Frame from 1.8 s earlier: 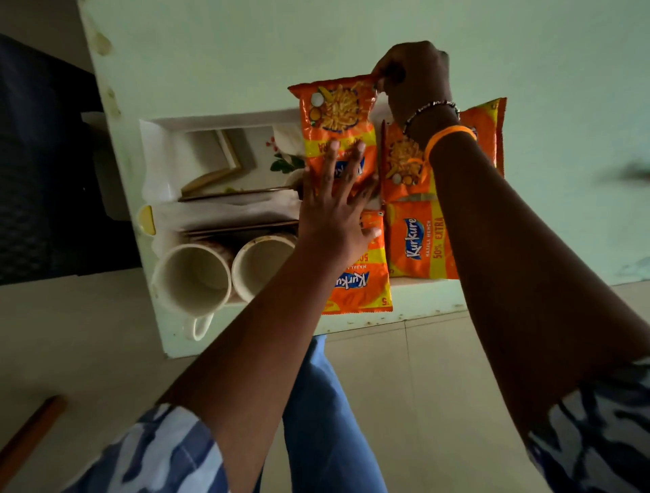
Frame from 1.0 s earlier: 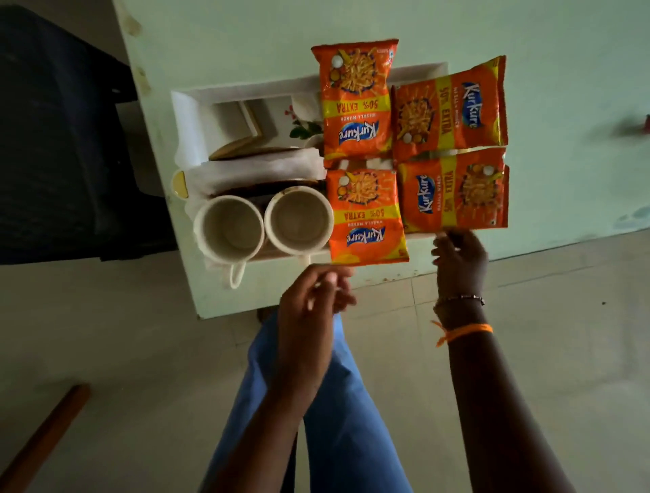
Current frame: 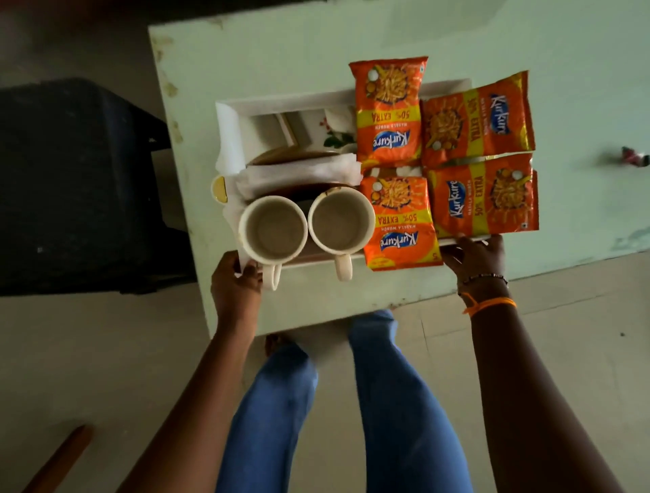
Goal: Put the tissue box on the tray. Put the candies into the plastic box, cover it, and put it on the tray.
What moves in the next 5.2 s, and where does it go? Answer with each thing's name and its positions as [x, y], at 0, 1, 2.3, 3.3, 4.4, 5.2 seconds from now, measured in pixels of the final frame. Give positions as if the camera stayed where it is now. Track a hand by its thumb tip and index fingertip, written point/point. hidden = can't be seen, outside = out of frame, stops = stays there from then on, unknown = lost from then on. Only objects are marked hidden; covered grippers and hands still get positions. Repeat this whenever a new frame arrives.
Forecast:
white tray loaded with mugs and snacks: [350, 178] [473, 81] [462, 77] stops
orange Kurkure snack packet: [389, 112] [509, 16] [505, 21] stops
clear plastic box: hidden outside outside outside [636, 155] outside
red wrapped candy: [635, 157] [635, 157] [635, 157] [635, 157] [630, 157] outside
left hand: [254, 261]/[253, 268] [387, 157]/[382, 166] outside outside [635, 130]/[605, 144] outside
right hand: [455, 234]/[471, 228] [568, 129]/[580, 120] outside outside [638, 159]/[624, 153] outside

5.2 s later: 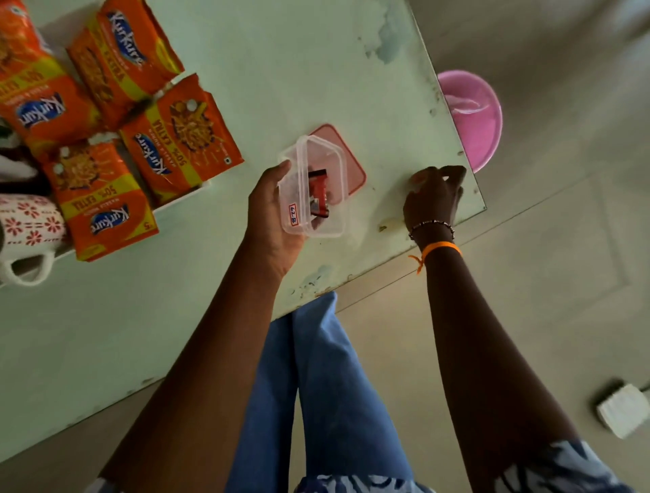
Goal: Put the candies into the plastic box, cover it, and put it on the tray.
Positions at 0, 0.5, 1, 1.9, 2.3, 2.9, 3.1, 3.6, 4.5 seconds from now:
clear plastic box: [314, 187] [312, 169] [284, 109] [277, 153] [249, 185] [230, 220] [230, 224] [231, 217] [88, 308]
pink plastic lid: [340, 161] [340, 161] [340, 161] [340, 161] [312, 154] [272, 173] [238, 190] [239, 195] [76, 308]
red wrapped candy: [319, 193] [318, 173] [287, 111] [284, 156] [249, 191] [223, 234] [222, 237] [228, 223] hidden
red wrapped candy: [443, 178] [372, 162] [289, 102] [289, 151] [256, 183] hidden hidden hidden hidden
brown and gold wrapped candy: outside outside outside [291, 146] [263, 164] [251, 193] [256, 193] [259, 186] hidden
left hand: [289, 166]/[315, 162] [292, 144]/[321, 140] [249, 83]/[278, 78] [248, 123]/[269, 115] [216, 171]/[242, 158] [201, 208]/[229, 190] [205, 212]/[233, 196] [215, 205]/[239, 187] [6, 278]/[69, 275]
right hand: [423, 198]/[414, 184] [372, 160]/[363, 140] [309, 12]/outside [287, 104]/[266, 93] [300, 176]/[317, 127] [288, 192]/[312, 216] [251, 213]/[266, 214] [243, 218]/[248, 205] [109, 339]/[89, 287]

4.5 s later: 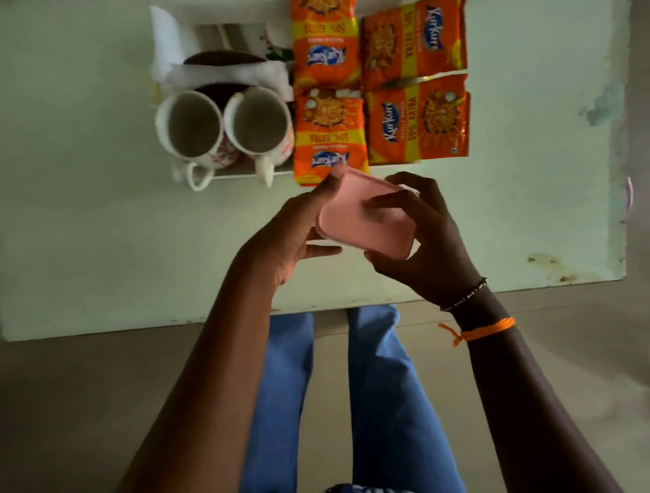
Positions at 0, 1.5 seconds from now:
clear plastic box: [361, 219] outside
pink plastic lid: [368, 213] outside
left hand: [337, 167]/[354, 187] [170, 6]/outside
right hand: [365, 251]/[370, 202] [272, 4]/outside

